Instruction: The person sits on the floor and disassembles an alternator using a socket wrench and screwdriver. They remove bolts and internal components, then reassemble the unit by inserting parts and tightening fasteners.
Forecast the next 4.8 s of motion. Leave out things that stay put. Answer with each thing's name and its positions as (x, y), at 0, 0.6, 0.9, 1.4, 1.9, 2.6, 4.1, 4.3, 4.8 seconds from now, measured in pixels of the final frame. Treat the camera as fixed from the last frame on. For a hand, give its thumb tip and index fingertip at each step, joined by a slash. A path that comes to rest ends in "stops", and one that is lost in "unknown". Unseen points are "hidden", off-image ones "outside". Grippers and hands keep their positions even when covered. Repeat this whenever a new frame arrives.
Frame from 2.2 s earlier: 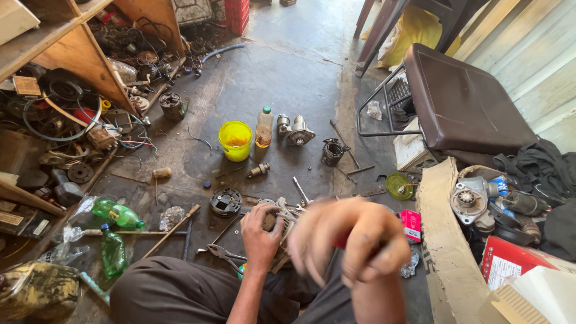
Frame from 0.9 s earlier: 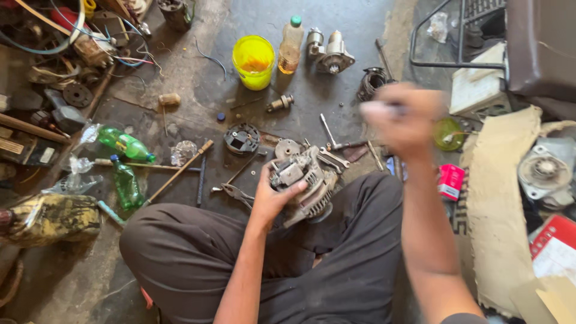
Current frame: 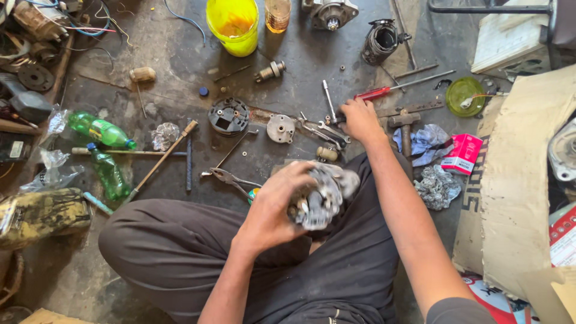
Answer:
silver alternator: (320, 194) (318, 184) (299, 181) (299, 181) (299, 181) (323, 191) (301, 177) (290, 182) (324, 180)
ratchet socket wrench with extension: (336, 120) (398, 118) (376, 215) (377, 256) (338, 262) (314, 287) (336, 273) (327, 291) (331, 285)
left hand: (311, 220)/(313, 180) (317, 214)/(311, 155) (355, 204)/(358, 164) (379, 211)/(387, 213) (365, 205)/(377, 191) (318, 223)/(329, 164) (345, 203)/(358, 184) (342, 204)/(346, 175) (330, 202)/(304, 148)
right hand: (338, 125)/(337, 108) (393, 121)/(393, 106) (397, 199)/(381, 183) (407, 218)/(391, 190) (370, 210)/(381, 190) (343, 221)/(354, 196) (355, 216)/(352, 183) (343, 201)/(342, 188) (355, 180)/(380, 191)

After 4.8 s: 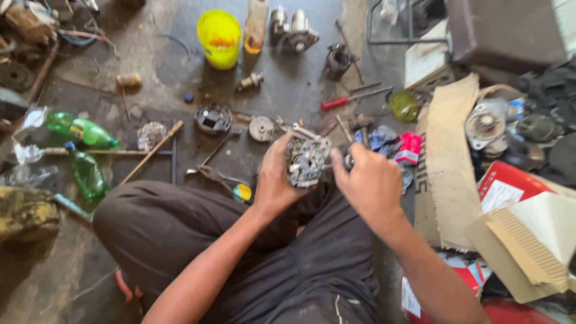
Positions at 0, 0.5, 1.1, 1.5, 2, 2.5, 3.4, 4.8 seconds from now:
silver alternator: (308, 162) (306, 165) (305, 167) (285, 162) (282, 160) (283, 160) (283, 160) (293, 161)
ratchet socket wrench with extension: (348, 161) (348, 172) (335, 165) (333, 162) (331, 157) (337, 159) (338, 165) (339, 176)
left hand: (313, 185)/(289, 135) (305, 192)/(300, 136) (318, 192)/(316, 148) (320, 185)/(328, 168) (323, 172)/(317, 159) (326, 172)/(321, 160) (326, 176)/(327, 159) (325, 185)/(324, 172)
right hand: (334, 156)/(355, 164) (333, 180)/(344, 168) (332, 179)/(339, 169) (337, 181)/(333, 172) (332, 178)/(333, 150) (337, 177)/(347, 153) (338, 182)/(344, 160) (335, 183)/(337, 159)

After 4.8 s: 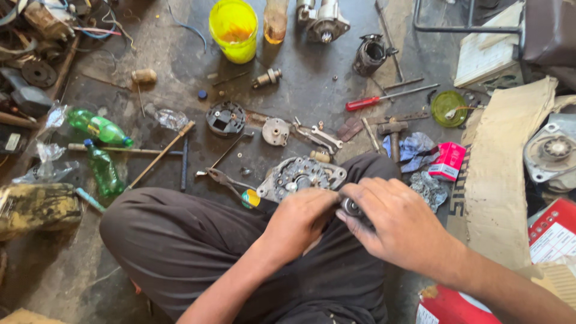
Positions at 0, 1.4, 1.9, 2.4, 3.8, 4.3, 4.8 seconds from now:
silver alternator: (300, 182) (289, 186) (289, 187) (291, 183) (292, 176) stops
ratchet socket wrench with extension: (351, 206) (343, 187) (344, 185) hidden (335, 181) stops
left hand: (335, 212)/(335, 198) (330, 216)/(336, 181) (344, 201)/(329, 189) (331, 207)/(341, 187) (338, 191)/(331, 177) (338, 190)/(331, 173) (337, 192)/(333, 178)
right hand: (343, 217)/(348, 189) (343, 207)/(347, 190) (344, 202)/(360, 188) (340, 205)/(342, 187) (339, 192)/(354, 181) (339, 194)/(347, 178) (341, 196)/(346, 177)

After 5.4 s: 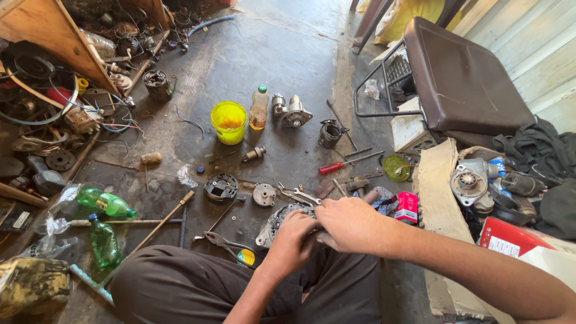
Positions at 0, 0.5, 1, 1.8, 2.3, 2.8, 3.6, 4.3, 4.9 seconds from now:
silver alternator: (283, 225) (281, 225) (285, 223) (294, 231) stops
ratchet socket wrench with extension: (320, 226) (327, 218) (331, 215) (220, 189) (224, 188) (233, 188) (238, 190) stops
left hand: (316, 237)/(320, 226) (321, 239)/(325, 221) (317, 233)/(318, 220) (217, 218)/(226, 220) (221, 217)/(230, 220) (229, 217)/(238, 218) (233, 218)/(242, 219) stops
right hand: (326, 236)/(331, 221) (331, 230)/(324, 218) (318, 226)/(320, 205) (320, 244)/(318, 233) (322, 243)/(322, 235) (326, 244)/(325, 236) (323, 243)/(322, 236) (320, 241)/(320, 235) (325, 241)/(323, 235)

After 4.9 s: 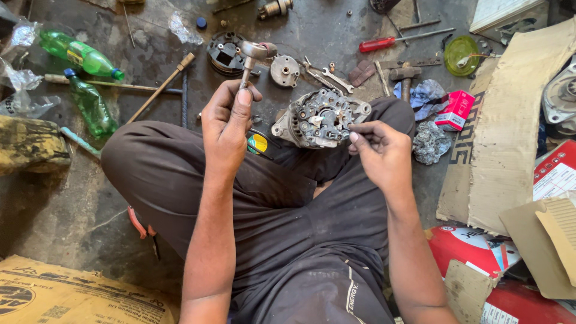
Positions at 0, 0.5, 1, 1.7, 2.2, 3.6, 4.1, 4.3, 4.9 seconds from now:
silver alternator: (320, 119) (323, 118) (327, 114) (323, 113) (322, 119) (323, 107) stops
ratchet socket wrench with extension: (255, 50) (242, 55) (245, 70) (253, 74) (258, 73) (368, 117) (351, 104) (349, 101) (244, 66)
small metal bolt: (348, 131) (345, 135) (341, 139) (345, 142) (347, 143) (365, 154) (356, 152) (354, 148) (341, 42)
left hand: (246, 92)/(256, 95) (236, 99)/(246, 102) (239, 105)/(247, 110) (245, 108)/(253, 110) (250, 108)/(257, 110) (360, 159)/(349, 154) (349, 141)/(345, 144) (346, 139)/(343, 140) (239, 95)/(255, 94)
right hand: (353, 134)/(352, 127) (349, 142)/(352, 133) (347, 146)/(349, 136) (349, 149)/(349, 139) (350, 147)/(348, 137) (379, 155)/(371, 146) (353, 156)/(363, 140) (355, 152)/(364, 138) (342, 33)/(343, 28)

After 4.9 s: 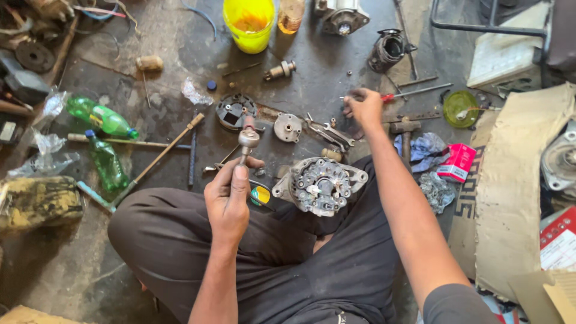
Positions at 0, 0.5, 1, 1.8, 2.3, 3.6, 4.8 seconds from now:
silver alternator: (320, 185) (320, 183) (320, 181) (328, 178) (323, 178) (327, 194) (329, 196)
ratchet socket wrench with extension: (248, 139) (392, 192) (346, 185) (345, 179) (333, 198) (320, 167) (336, 173)
small metal bolt: (343, 98) (330, 94) stops
left hand: (243, 167)/(259, 162) (336, 195)/(345, 188) (313, 208)/(289, 163) (337, 203)/(305, 155) (332, 202)/(313, 149) (316, 185)/(307, 173) (330, 184)/(320, 170)
right hand: (344, 91)/(345, 85) (362, 194)/(371, 158) (329, 196)/(340, 177) (334, 180)/(338, 175) (319, 202)/(336, 188) (328, 192)/(329, 160) (344, 197)/(346, 165)

